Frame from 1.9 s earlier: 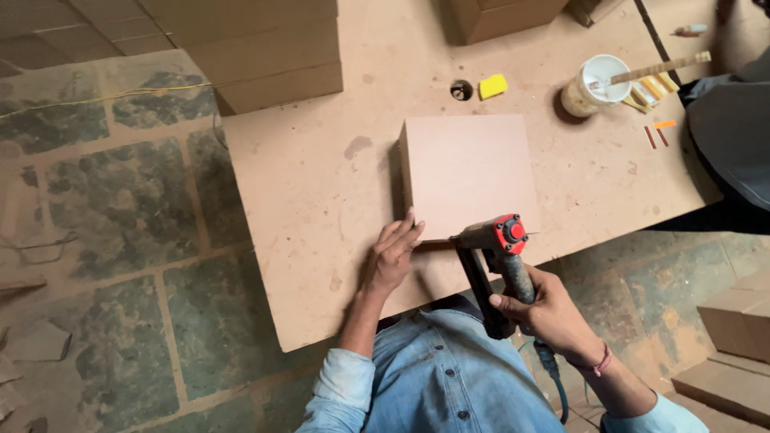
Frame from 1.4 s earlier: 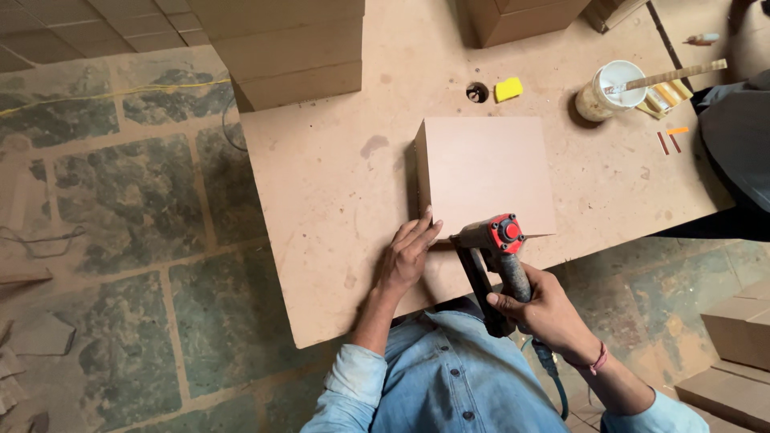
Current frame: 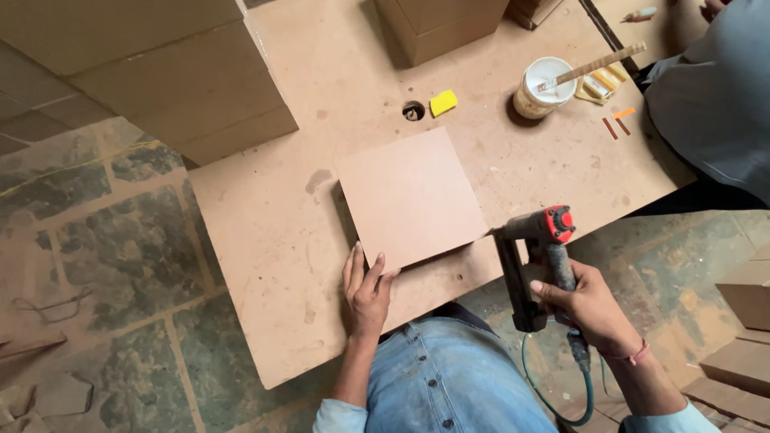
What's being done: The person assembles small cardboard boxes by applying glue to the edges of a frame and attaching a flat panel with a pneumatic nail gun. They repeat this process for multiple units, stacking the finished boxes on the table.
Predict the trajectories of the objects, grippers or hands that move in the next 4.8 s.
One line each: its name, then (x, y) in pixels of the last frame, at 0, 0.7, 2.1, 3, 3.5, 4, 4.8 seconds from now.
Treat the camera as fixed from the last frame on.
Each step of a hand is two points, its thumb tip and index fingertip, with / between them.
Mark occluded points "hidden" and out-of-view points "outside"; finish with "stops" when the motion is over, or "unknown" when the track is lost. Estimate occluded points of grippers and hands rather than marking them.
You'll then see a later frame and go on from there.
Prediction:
pneumatic nail gun: (538, 259) (495, 269) (462, 284) (533, 259) (492, 263) (465, 266) (457, 261)
left hand: (393, 273)/(383, 256) (389, 271)/(382, 254) (380, 212)/(377, 193) (386, 255)/(375, 239) (384, 256)/(377, 239) (379, 255)/(382, 238) (381, 254)/(386, 236)
right hand: (533, 283)/(531, 269) (494, 302)/(499, 295) (461, 313)/(464, 300) (523, 288)/(522, 265) (490, 295)/(486, 270) (461, 301)/(460, 275) (458, 293)/(462, 280)

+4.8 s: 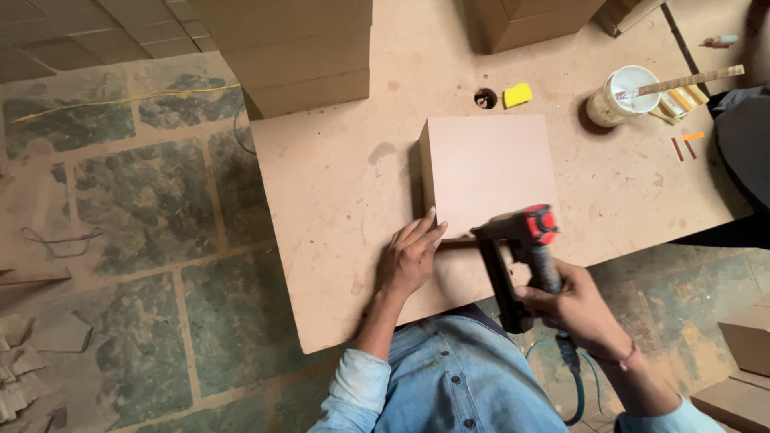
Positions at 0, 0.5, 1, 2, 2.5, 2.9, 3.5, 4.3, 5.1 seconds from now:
pneumatic nail gun: (520, 259) (638, 189) (668, 136) stops
closed square box: (488, 177) (491, 192) (483, 227) outside outside outside outside stops
open square box frame: (529, 29) (529, 29) (529, 29) (529, 29) (529, 29) (529, 29) (529, 29) (504, 31) (437, 157)
open square box frame: (535, 6) (535, 6) (535, 6) (535, 6) (535, 6) (535, 6) (535, 6) outside outside
left hand: (435, 242)/(444, 224) (446, 227)/(422, 203) (455, 278)/(423, 264) (370, 48)/outside outside outside outside (485, 128)/(460, 119) (464, 209)/(436, 191)
right hand: (522, 290)/(524, 277) (626, 189)/(613, 191) (536, 205)/(519, 197) outside outside outside outside outside outside/(669, 6)

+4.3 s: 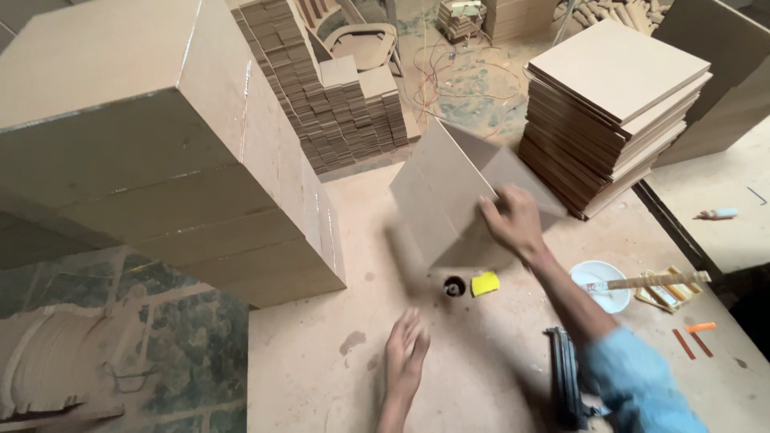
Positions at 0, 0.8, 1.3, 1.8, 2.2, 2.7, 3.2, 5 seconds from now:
open square box frame: (451, 235) (394, 349) (384, 432) (394, 401) (392, 395) (382, 387) (379, 390) (392, 385)
open square box frame: (493, 180) (467, 254) (486, 162) (486, 193) (493, 192) stops
wooden glue stick: (647, 281) (647, 281) (647, 281) (647, 281) (651, 277) (603, 301) (617, 305) (311, 385)
left hand: (425, 335)/(413, 314) (390, 432)/(375, 399) outside outside/(319, 428) outside/(329, 423) outside/(318, 398) outside/(315, 399) (394, 396)/(395, 396)
right hand: (483, 202)/(495, 208) (552, 218)/(563, 255) (550, 142)/(558, 171) (465, 245)/(473, 236) (626, 280)/(624, 260) (609, 303)/(612, 301) (626, 312)/(620, 318) (493, 277)/(491, 263)

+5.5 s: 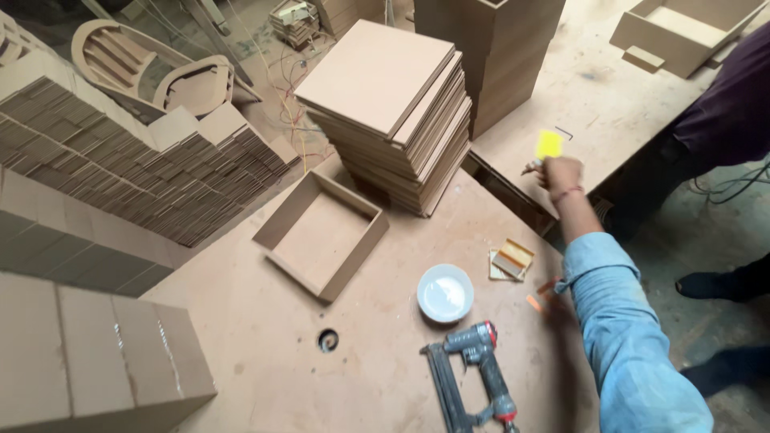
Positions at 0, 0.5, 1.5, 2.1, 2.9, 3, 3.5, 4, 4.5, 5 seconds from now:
yellow plastic piece: (550, 146) (570, 149) stops
right hand: (541, 157)/(538, 160) (535, 182)/(531, 178) outside outside outside outside/(404, 429) outside outside outside outside

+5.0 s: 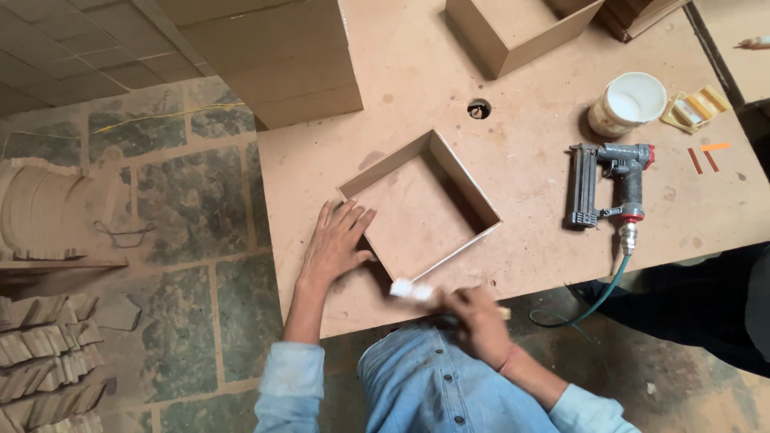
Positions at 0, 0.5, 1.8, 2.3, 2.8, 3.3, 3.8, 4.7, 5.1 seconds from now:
open square box frame: (419, 207) (434, 205) (438, 207) (439, 208) (427, 211) (413, 222) (436, 205) (439, 257) (439, 257)
wooden glue stick: (445, 300) (522, 252) (472, 289) (427, 301) (666, 109) (693, 104) stops
flat square panel: hidden hidden hidden hidden hidden outside outside (439, 192) (441, 195)
left hand: (368, 257)/(371, 212) (442, 270)/(437, 254) (399, 259)/(390, 240) (357, 264)/(353, 250) (378, 263)/(364, 238) (362, 259)/(344, 241) (393, 230)/(380, 211) (405, 259)/(378, 223) (409, 261)/(385, 228)
right hand: (464, 318)/(444, 286) (519, 277)/(522, 253) (492, 314)/(477, 283) (456, 324)/(439, 296) (647, 115)/(643, 114) outside outside (500, 233)/(506, 210) (501, 238)/(508, 217)

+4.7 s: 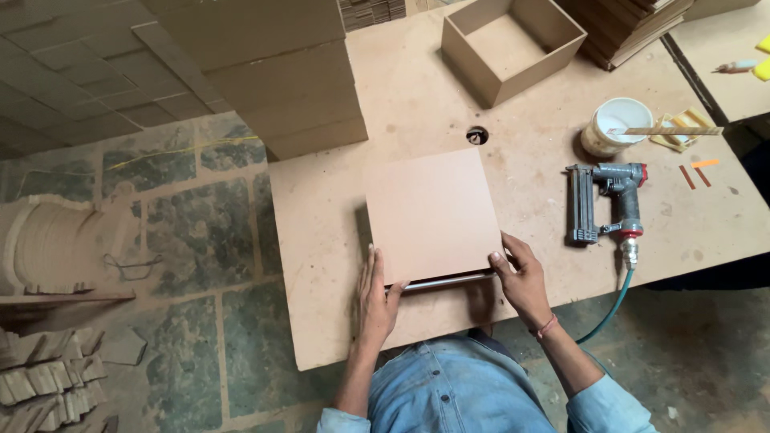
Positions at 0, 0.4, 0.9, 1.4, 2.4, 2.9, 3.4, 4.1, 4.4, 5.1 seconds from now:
pneumatic nail gun: (605, 201) (605, 201) (605, 201) (605, 201) (604, 224) (544, 282) (535, 284) (489, 293) (487, 292) (432, 303)
open square box frame: (436, 279) (436, 280) (437, 277) (442, 274) (444, 273) (440, 273) (438, 272) (435, 274) (435, 273) (381, 223)
left hand: (403, 282)/(376, 248) (407, 285)/(383, 254) (404, 284)/(385, 260) (407, 282)/(390, 260) (409, 284)/(393, 261) (407, 281)/(389, 258) (408, 278)/(389, 256) (397, 280)/(394, 255) stops
right hand: (493, 253)/(497, 231) (494, 259)/(500, 238) (502, 272)/(503, 252) (509, 266)/(508, 252) (602, 227)/(601, 229) (548, 314)/(555, 313) (531, 313)/(537, 298) (492, 322)/(497, 307) (490, 323)/(498, 310) (437, 335)/(443, 316)

